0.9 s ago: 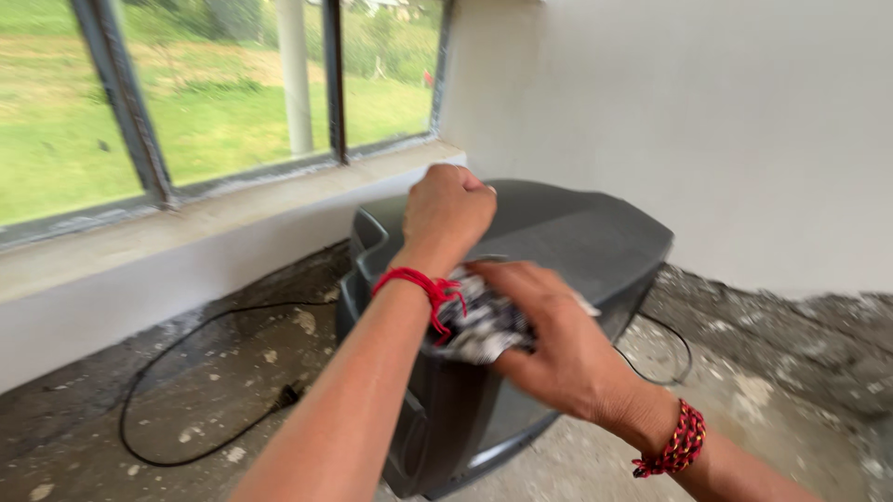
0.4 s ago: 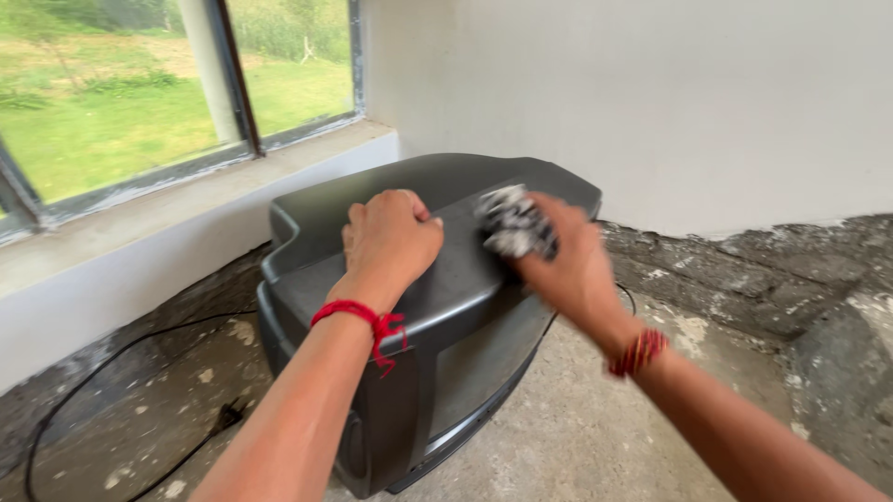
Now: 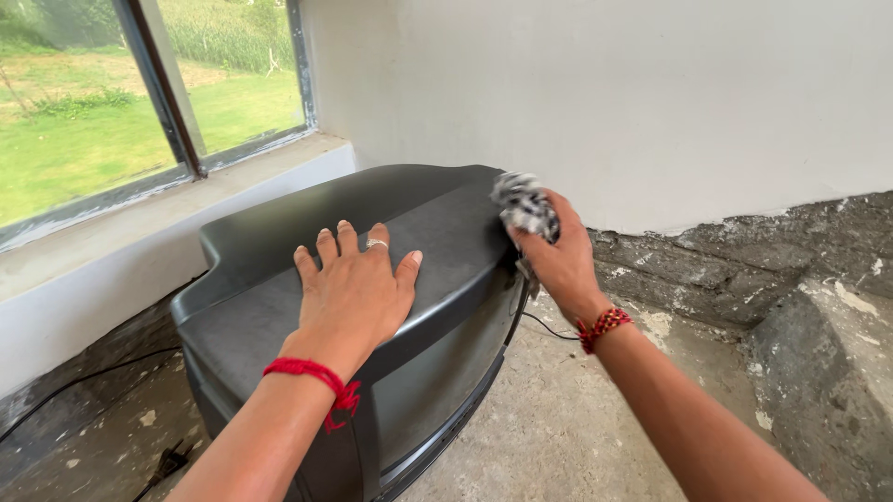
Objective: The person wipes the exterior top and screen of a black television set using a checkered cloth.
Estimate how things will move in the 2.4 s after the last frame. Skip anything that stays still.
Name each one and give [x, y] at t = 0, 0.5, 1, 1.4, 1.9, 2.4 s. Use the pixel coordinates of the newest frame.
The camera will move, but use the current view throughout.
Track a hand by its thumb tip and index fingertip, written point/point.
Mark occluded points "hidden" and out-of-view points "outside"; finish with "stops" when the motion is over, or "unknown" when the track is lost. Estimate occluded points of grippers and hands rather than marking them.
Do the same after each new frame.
black-and-white checkered cloth: [525, 208] [529, 286] [519, 323] [511, 340] [502, 362] [504, 363]
left hand: [413, 255]/[374, 228] [512, 279]/[478, 220] [511, 285]/[485, 210] [512, 279]/[483, 203] [515, 278]/[485, 203] [520, 251]/[483, 204]
right hand: [513, 230]/[533, 197] [531, 271]/[528, 271] [527, 293]/[516, 299] [517, 306]/[504, 309] [515, 322]/[498, 325] [511, 332]/[502, 335]

